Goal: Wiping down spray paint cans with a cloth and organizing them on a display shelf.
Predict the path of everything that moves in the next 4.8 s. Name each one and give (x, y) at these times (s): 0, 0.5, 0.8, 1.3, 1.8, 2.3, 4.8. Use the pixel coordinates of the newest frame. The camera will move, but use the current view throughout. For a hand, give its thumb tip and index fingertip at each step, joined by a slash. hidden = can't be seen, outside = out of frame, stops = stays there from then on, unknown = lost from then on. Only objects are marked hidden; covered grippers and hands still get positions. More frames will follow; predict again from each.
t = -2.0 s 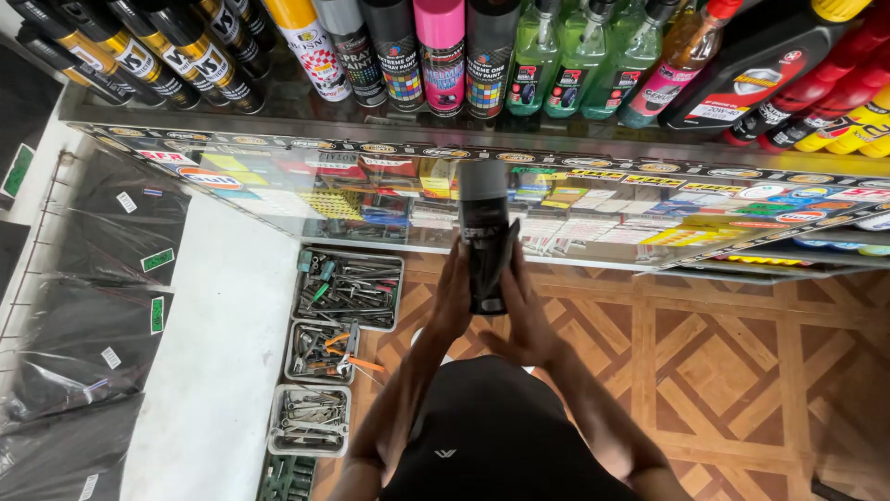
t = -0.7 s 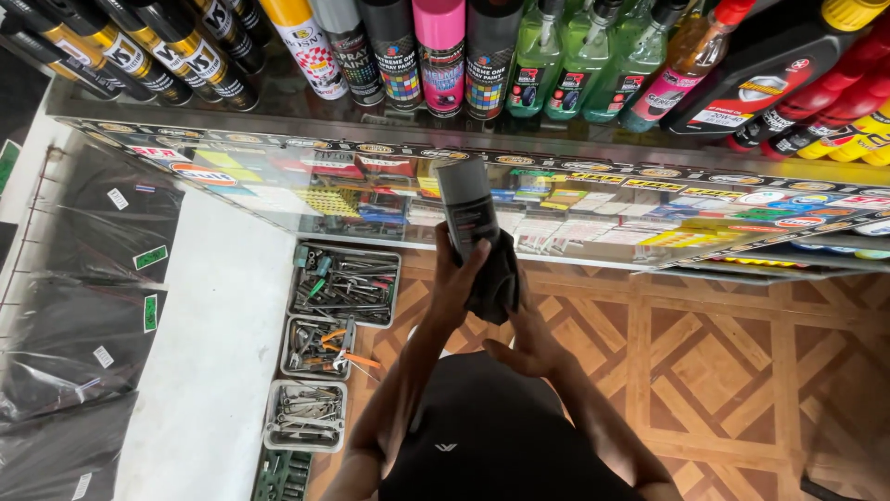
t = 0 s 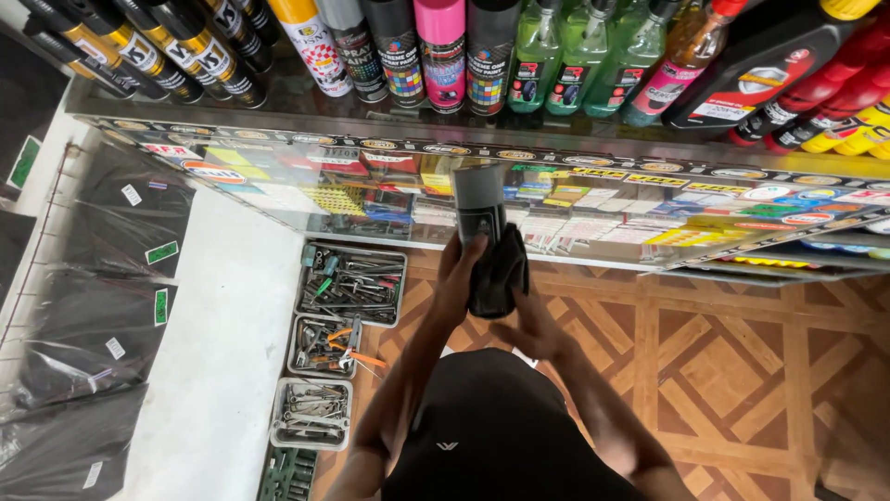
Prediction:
black spray can with gray cap: (483, 230) (434, 214) (436, 214) (442, 213) (490, 215) (519, 230) outside
dark wiping cloth: (501, 273) (498, 285) (496, 296) (515, 278) (556, 203) (552, 177) hidden
left hand: (486, 238)/(487, 226) (464, 219)/(441, 209) (471, 228)/(442, 210) (476, 225)/(451, 208) (520, 248)/(488, 219) (555, 257)/(528, 230) outside
right hand: (489, 329)/(492, 282) (486, 324)/(487, 257) (515, 338)/(488, 280) (519, 317)/(495, 250) (565, 255)/(551, 237) (510, 221)/(522, 175) unknown

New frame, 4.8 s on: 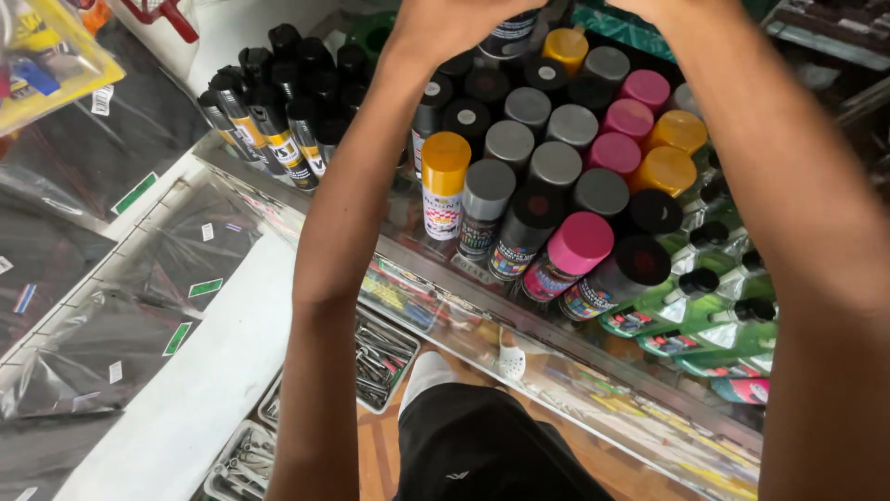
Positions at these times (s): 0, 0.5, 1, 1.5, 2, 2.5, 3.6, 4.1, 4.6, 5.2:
black spray can with gray cap: (509, 31) outside outside (517, 25) (512, 48) (511, 50) (506, 56) (506, 56) hidden hidden
black spray can with gray cap: hidden hidden hidden hidden hidden hidden (515, 8) (501, 36) (473, 89) (530, 369)
dark wiping cloth: hidden hidden hidden outside (504, 21) (502, 28) hidden hidden hidden (541, 426)
left hand: (534, 13)/(509, 1) outside (510, 31)/outside (510, 53)/(500, 0) (504, 63)/outside (495, 62)/outside (482, 37)/outside unknown

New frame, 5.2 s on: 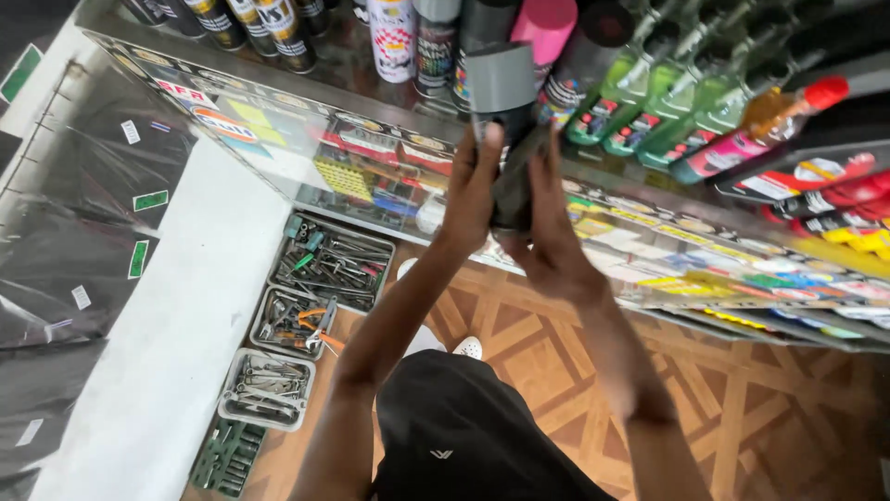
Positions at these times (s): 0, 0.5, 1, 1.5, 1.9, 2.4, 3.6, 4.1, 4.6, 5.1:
black spray can with gray cap: (503, 128) (498, 219) (446, 194) (414, 180) (414, 168) (423, 167) (501, 204) (492, 207) (479, 188) (473, 185)
dark wiping cloth: (520, 174) (508, 293) (453, 261) (419, 224) (406, 230) (432, 226) (528, 196) (521, 228) (523, 270) (534, 275)
left hand: (499, 130)/(504, 107) (500, 209)/(499, 192) (455, 197)/(450, 177) (430, 189)/(420, 157) (417, 169)/(426, 150) (440, 177)/(438, 160) (493, 213)/(498, 193) (517, 209)/(506, 194) (516, 221)/(488, 178) (506, 218)/(484, 179)
right hand: (494, 234)/(530, 142) (486, 341)/(511, 265) (427, 310)/(453, 245) (389, 263)/(429, 198) (382, 266)/(419, 206) (408, 267)/(439, 207) (496, 257)/(537, 189) (498, 268)/(510, 219) (566, 300)/(528, 249) (554, 271)/(548, 254)

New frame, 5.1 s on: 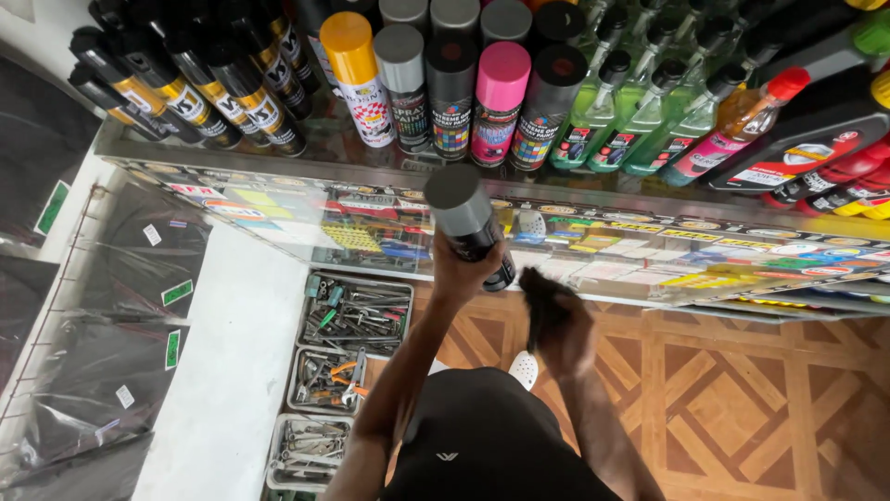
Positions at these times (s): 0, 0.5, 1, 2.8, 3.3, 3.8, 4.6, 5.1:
black spray can with gray cap: (469, 227) (526, 276) (510, 263) hidden outside outside outside outside
dark wiping cloth: (544, 302) (511, 216) (520, 230) hidden hidden outside outside outside
left hand: (506, 251)/(478, 219) (547, 312)/(538, 272) (526, 282)/(505, 251) unknown
right hand: (562, 295)/(553, 279) (527, 259)/(526, 201) (509, 250)/(505, 209) unknown

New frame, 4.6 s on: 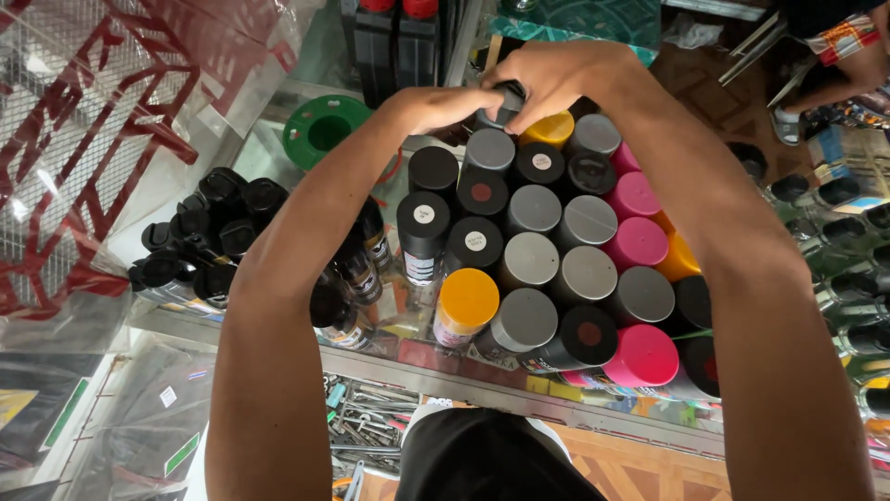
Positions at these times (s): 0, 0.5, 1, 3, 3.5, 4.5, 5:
black spray can with black cap: (432, 170) (432, 170) (432, 170) (410, 237) outside outside outside
dark wiping cloth: (510, 92) (510, 76) hidden (462, 229) outside outside outside
left hand: (497, 112)/(492, 126) (500, 104)/(496, 104) (503, 75)/(495, 73) unknown
right hand: (522, 131)/(496, 103) (515, 110)/(495, 71) (525, 25)/(543, 8) (408, 274)/(389, 237) outside outside outside

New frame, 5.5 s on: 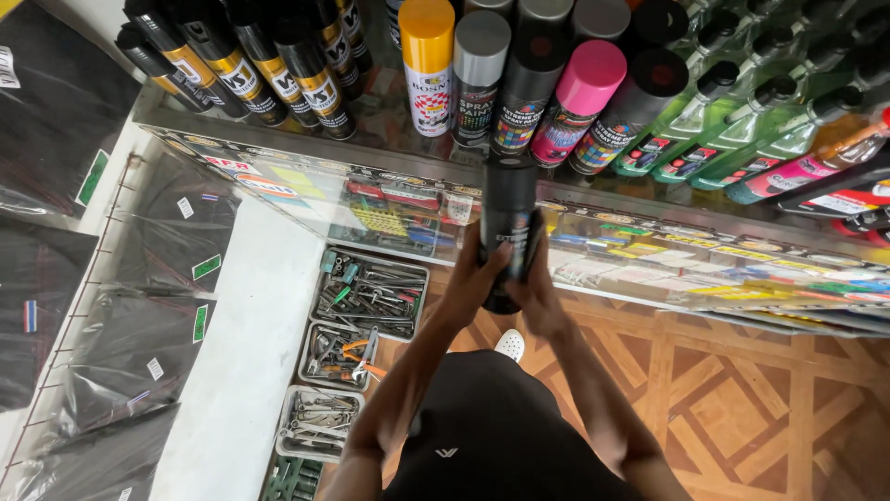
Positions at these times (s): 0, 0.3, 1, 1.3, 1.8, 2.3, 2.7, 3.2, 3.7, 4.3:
black spray can with black cap: (508, 232) (488, 214) (519, 225) (497, 215) (507, 219) (510, 224) (505, 222) (499, 218) (501, 223) (513, 209)
dark wiping cloth: (533, 244) (497, 285) (535, 227) (521, 255) (536, 249) (535, 254) (528, 261) (524, 266) (529, 269) (543, 251)
left hand: (506, 244)/(501, 217) (492, 228)/(491, 204) (515, 230)/(514, 208) (505, 229)/(493, 200) (512, 227)/(506, 203) (507, 234)/(505, 211) (496, 233)/(494, 207) (508, 228)/(504, 210) (497, 227)/(501, 212) (504, 203)/(493, 185)
right hand: (498, 287)/(530, 217) (481, 328)/(505, 255) (503, 273)/(540, 189) (497, 304)/(524, 229) (511, 296)/(533, 230) (499, 306)/(535, 238) (500, 309)/(532, 237) (499, 311)/(526, 239) (512, 320)/(533, 239) (514, 303)/(540, 225)

